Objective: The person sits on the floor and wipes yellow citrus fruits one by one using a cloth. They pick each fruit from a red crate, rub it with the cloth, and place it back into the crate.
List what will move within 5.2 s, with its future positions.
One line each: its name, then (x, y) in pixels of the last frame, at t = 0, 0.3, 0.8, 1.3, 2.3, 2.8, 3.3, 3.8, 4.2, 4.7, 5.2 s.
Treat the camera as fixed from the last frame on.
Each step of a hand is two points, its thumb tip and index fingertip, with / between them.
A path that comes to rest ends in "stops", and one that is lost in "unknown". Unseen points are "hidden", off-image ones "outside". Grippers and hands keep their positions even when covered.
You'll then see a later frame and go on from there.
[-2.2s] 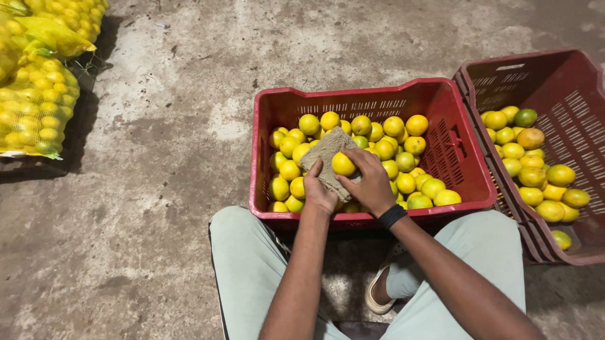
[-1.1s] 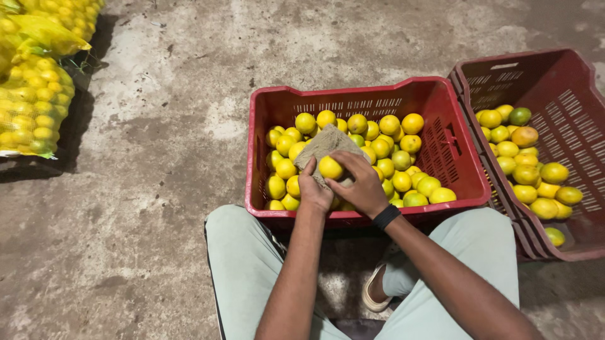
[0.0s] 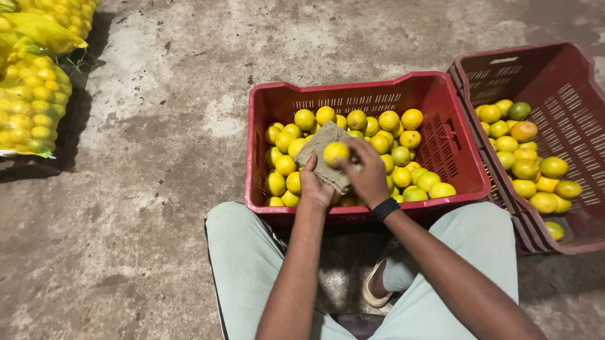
yellow citrus fruit: (337, 154) (337, 154) (338, 158) (347, 158) (348, 152) (343, 154) (347, 148) (351, 147) (345, 150) (346, 149) (341, 160)

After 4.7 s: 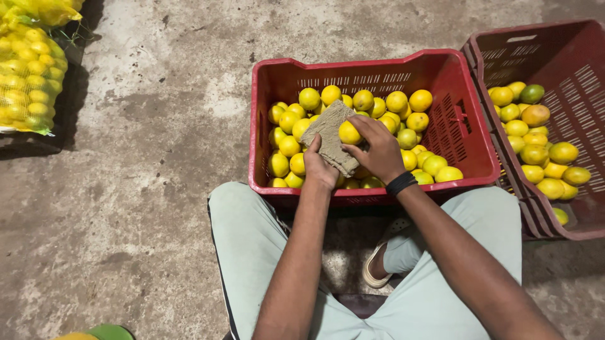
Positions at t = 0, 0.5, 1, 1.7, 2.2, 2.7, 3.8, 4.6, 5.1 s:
yellow citrus fruit: (351, 132) (346, 144) (343, 147) (342, 143) (345, 149) (340, 145) (354, 137) (352, 136) (347, 142)
left hand: (317, 133)/(333, 125) (318, 135)/(334, 124) (317, 137)/(332, 128) (318, 134)/(334, 125) (319, 135)/(336, 128) (320, 140)/(341, 138) (320, 134)/(335, 126) stops
right hand: (342, 150)/(348, 119) (341, 158)/(342, 123) (339, 162)/(338, 132) (340, 158)/(343, 124) (341, 154)/(341, 126) (341, 157)/(341, 130) (345, 155)/(350, 124) (347, 155)/(349, 126) (346, 158)/(345, 128)

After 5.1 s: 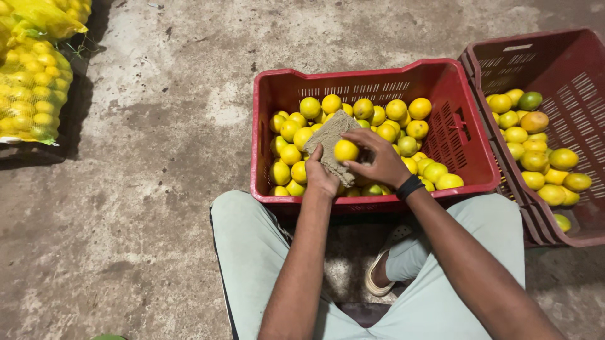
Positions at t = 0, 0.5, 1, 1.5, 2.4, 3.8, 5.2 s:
grey-beige cloth: (334, 140) (336, 141) (336, 141) (349, 153) (353, 163) (345, 146) (342, 147)
yellow citrus fruit: (346, 150) (347, 162) (348, 158) (511, 93) hidden hidden hidden
yellow citrus fruit: hidden hidden hidden hidden (357, 128) (349, 157) (350, 151)
left hand: (320, 144)/(336, 136) (320, 146)/(336, 140) (319, 145)/(334, 137) (325, 145)/(340, 139) (341, 149)/(351, 147) (330, 143)/(351, 142) (328, 143)/(347, 140)
right hand: (345, 166)/(344, 136) (344, 172)/(340, 141) (343, 171)/(341, 146) (467, 81)/(452, 74) (354, 149)/(356, 116) (354, 163)/(355, 142) (354, 162)/(356, 138)

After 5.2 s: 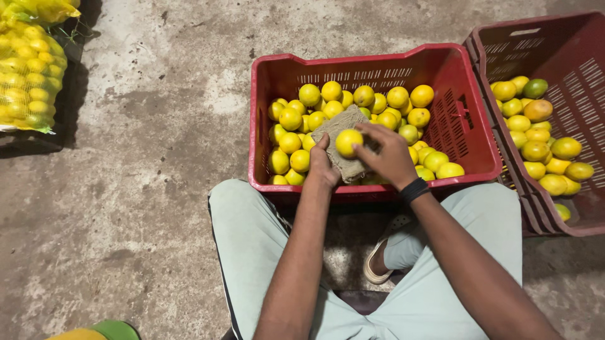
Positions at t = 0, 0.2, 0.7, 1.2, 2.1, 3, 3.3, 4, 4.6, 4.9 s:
yellow citrus fruit: (349, 143) (355, 135) (345, 146) (352, 140) (339, 155) (357, 132) (349, 145) (351, 138) (351, 137) (351, 143)
right hand: (352, 154)/(355, 129) (353, 150)/(365, 122) (350, 154)/(355, 134) (348, 155)/(357, 128) (345, 172)/(347, 142) (349, 148)/(360, 119) (347, 160)/(353, 126) (345, 152)/(352, 122) (347, 155)/(353, 121) (345, 160)/(350, 128)

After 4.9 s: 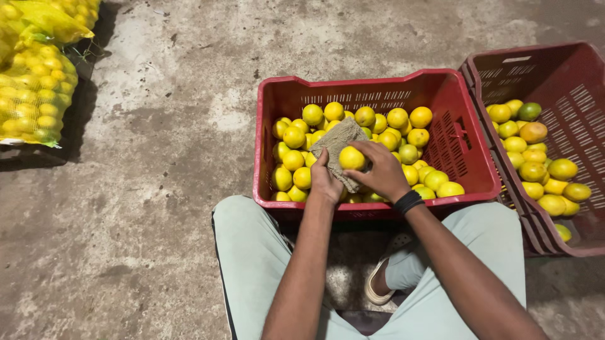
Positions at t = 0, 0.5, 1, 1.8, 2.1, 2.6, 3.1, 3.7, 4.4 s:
yellow citrus fruit: (352, 158) (353, 158) (361, 148) (359, 148) (344, 167) (352, 159) (355, 157) (362, 147) (357, 154)
left hand: (325, 147)/(342, 140) (324, 149)/(342, 142) (326, 147)/(341, 142) (331, 148)/(344, 147) (328, 148)/(348, 151) (330, 148)/(346, 146) stops
right hand: (346, 174)/(350, 143) (349, 174)/(352, 145) (351, 163)/(360, 135) (353, 167)/(361, 136) (347, 180)/(345, 152) (348, 174)/(352, 144) (349, 174)/(353, 144) (356, 164)/(365, 133) (354, 167)/(359, 140)

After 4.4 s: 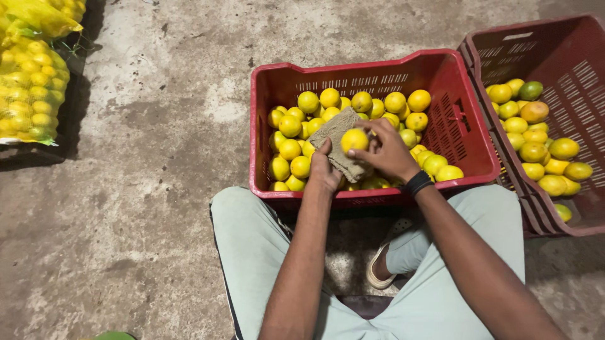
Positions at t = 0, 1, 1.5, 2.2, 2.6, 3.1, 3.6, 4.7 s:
grey-beige cloth: (338, 141) (342, 145) (354, 155) (346, 150) stops
left hand: (328, 136)/(343, 131) (333, 139)/(346, 136) (341, 139)/(354, 140) (336, 136)/(350, 137) (335, 135)/(354, 137) (335, 137)/(350, 137) (334, 136)/(346, 133) (333, 138)/(344, 137)

